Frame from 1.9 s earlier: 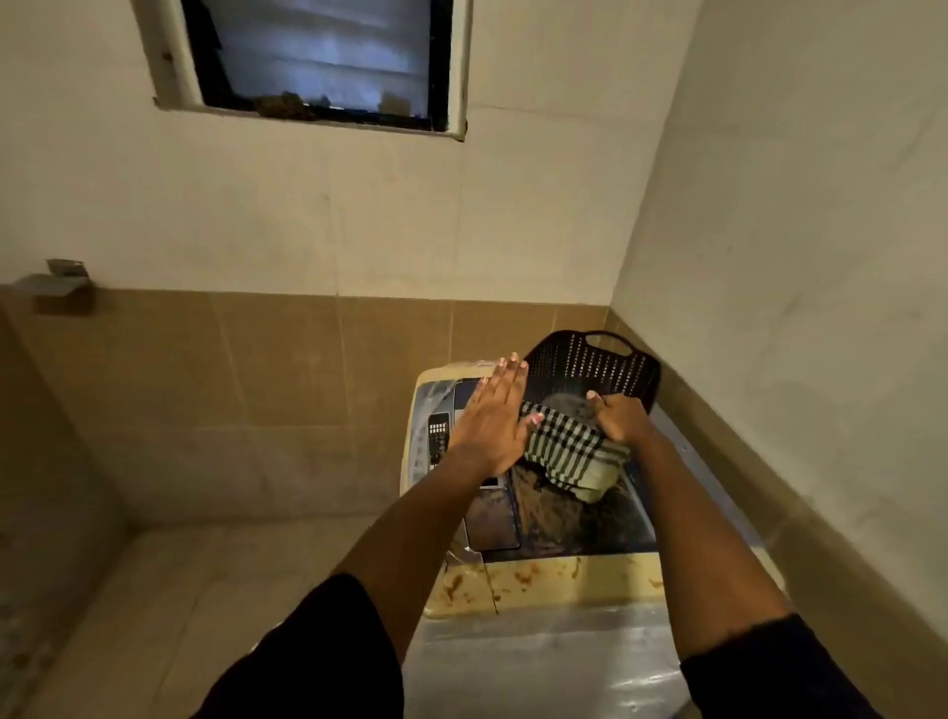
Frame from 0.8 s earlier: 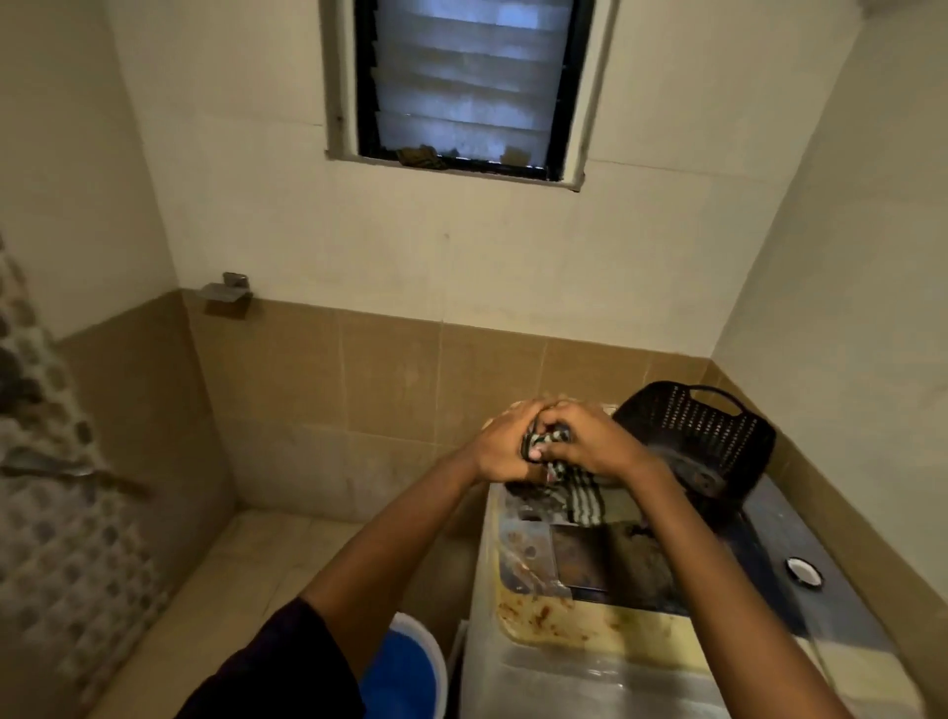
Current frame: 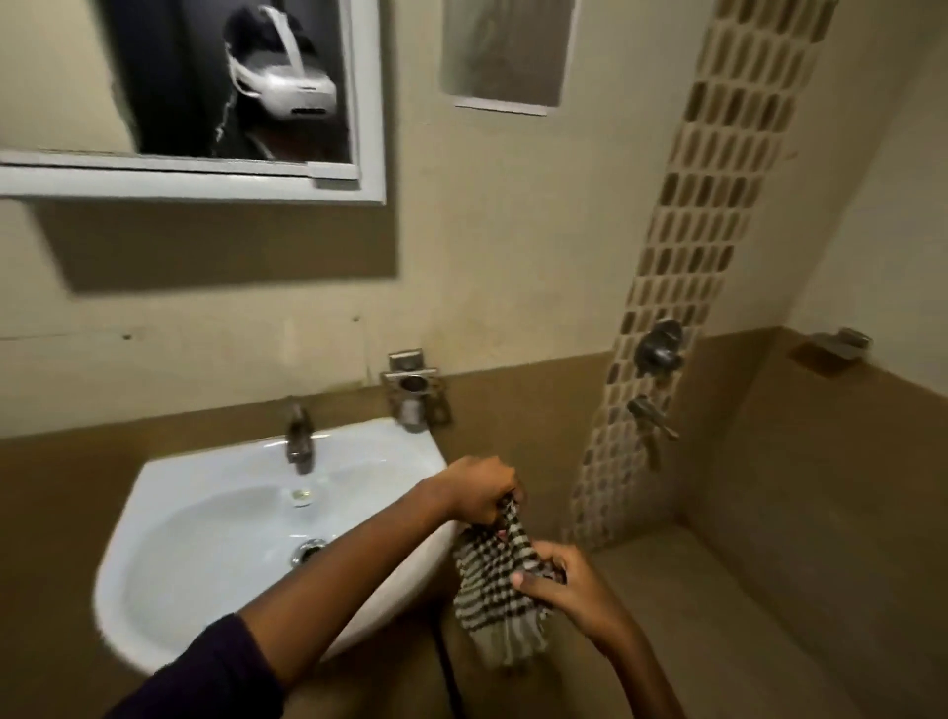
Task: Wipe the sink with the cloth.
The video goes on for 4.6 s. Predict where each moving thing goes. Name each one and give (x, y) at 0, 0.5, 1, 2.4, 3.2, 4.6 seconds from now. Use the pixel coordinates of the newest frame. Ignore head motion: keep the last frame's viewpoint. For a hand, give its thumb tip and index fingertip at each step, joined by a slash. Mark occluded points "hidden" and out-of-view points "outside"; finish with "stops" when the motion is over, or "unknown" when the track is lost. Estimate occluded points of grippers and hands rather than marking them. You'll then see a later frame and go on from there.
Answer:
black and cream checkered cloth: (498, 586) (444, 499) (402, 559) (334, 475) (159, 528) (403, 472)
left hand: (495, 512)/(510, 513) (414, 469)/(431, 466) (347, 545)/(382, 549) (177, 510)/(180, 485) (76, 531)/(71, 508) (123, 589)/(146, 520)
right hand: (509, 578)/(503, 574) (438, 520)/(453, 526) (388, 551)/(435, 534) (314, 485)/(298, 473) (96, 552)/(109, 517) (406, 498)/(385, 490)

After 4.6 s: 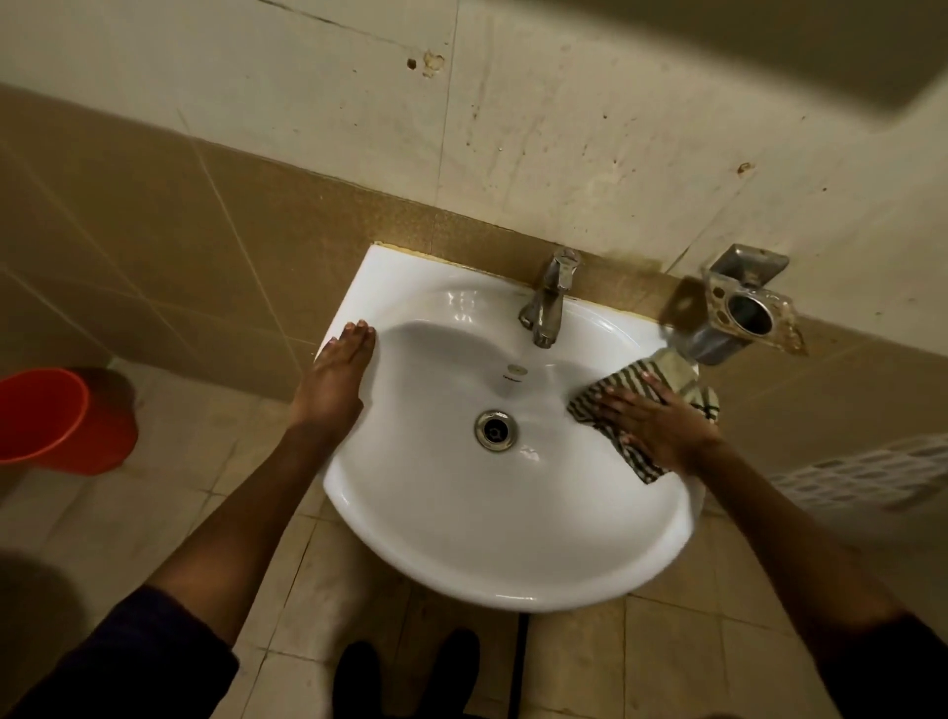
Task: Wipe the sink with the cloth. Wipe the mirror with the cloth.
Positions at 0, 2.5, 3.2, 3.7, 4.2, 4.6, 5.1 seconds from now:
black and cream checkered cloth: (644, 408) (398, 444) (592, 481) (583, 447) (577, 554) (600, 568) (575, 366)
left hand: (330, 388)/(363, 324) (359, 350)/(361, 315) (357, 353)/(365, 319) (354, 351)/(363, 318) (353, 354)/(364, 322) (356, 357)/(365, 327) (535, 279)/(560, 321)
right hand: (631, 438)/(607, 411) (369, 479)/(367, 432) (561, 512)/(529, 494) (555, 462)/(537, 428) (499, 569)/(541, 569) (562, 550)/(540, 534) (614, 328)/(593, 305)

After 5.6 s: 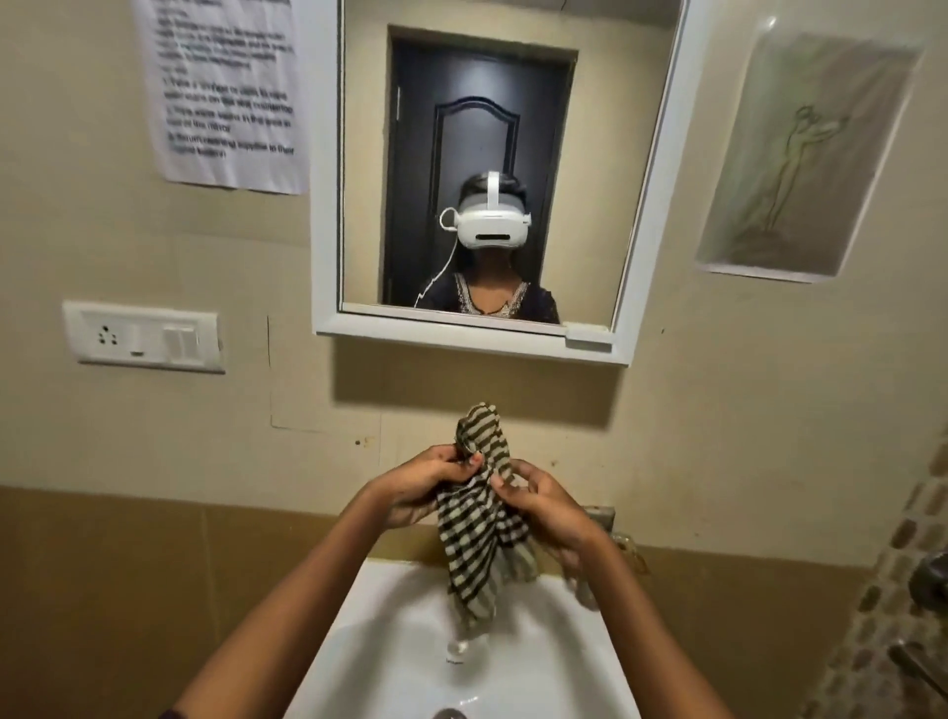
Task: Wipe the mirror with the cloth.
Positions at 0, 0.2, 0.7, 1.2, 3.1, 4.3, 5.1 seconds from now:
black and cream checkered cloth: (478, 516) (498, 519) (509, 498) (507, 404) outside (368, 86) outside
left hand: (484, 465)/(496, 462) (453, 483)/(458, 493) (477, 500)/(497, 488) (507, 332)/(528, 302) (372, 11)/outside outside (385, 56)/outside
right hand: (487, 481)/(490, 460) (502, 466)/(513, 437) (517, 482)/(511, 440) (531, 420)/(521, 379) outside (325, 134)/(301, 99) outside

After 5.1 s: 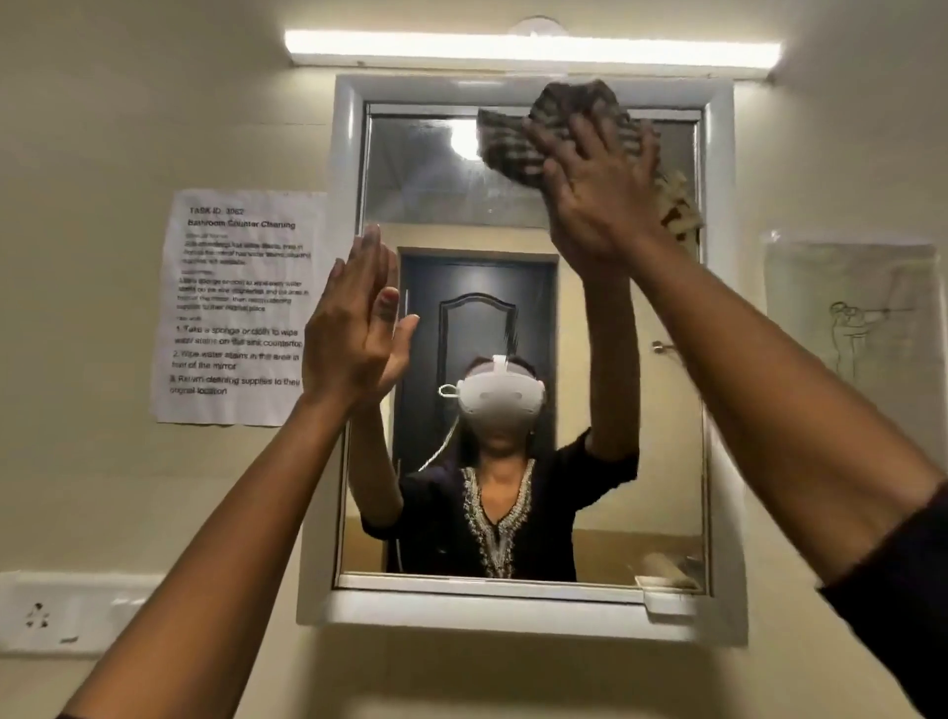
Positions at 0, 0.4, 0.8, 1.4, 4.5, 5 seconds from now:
black and cream checkered cloth: (581, 151) (438, 388) (584, 294) (542, 564) hidden hidden
left hand: (400, 298)/(367, 227) (388, 282)/(354, 222) (412, 301)/(385, 234) (408, 307)/(385, 238) unknown
right hand: (550, 163)/(535, 121) (401, 446)/(380, 409) (567, 327)/(540, 291) (538, 616)/(488, 590) unknown

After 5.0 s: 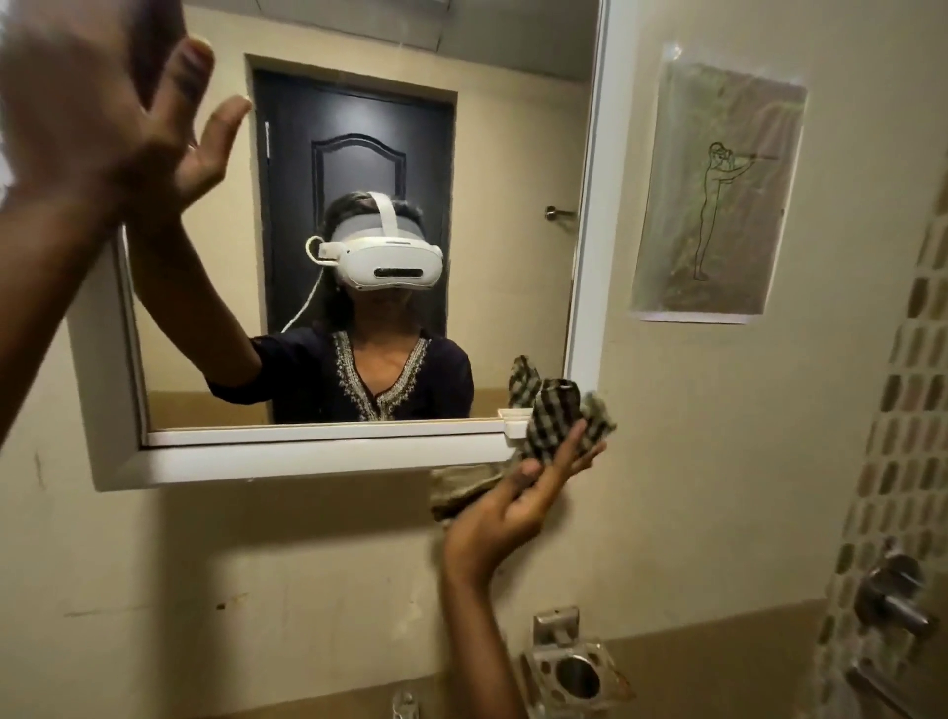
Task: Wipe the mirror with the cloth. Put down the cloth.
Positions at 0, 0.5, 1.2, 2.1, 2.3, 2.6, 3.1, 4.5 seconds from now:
black and cream checkered cloth: hidden (118, 471) (552, 471) outside outside outside outside hidden

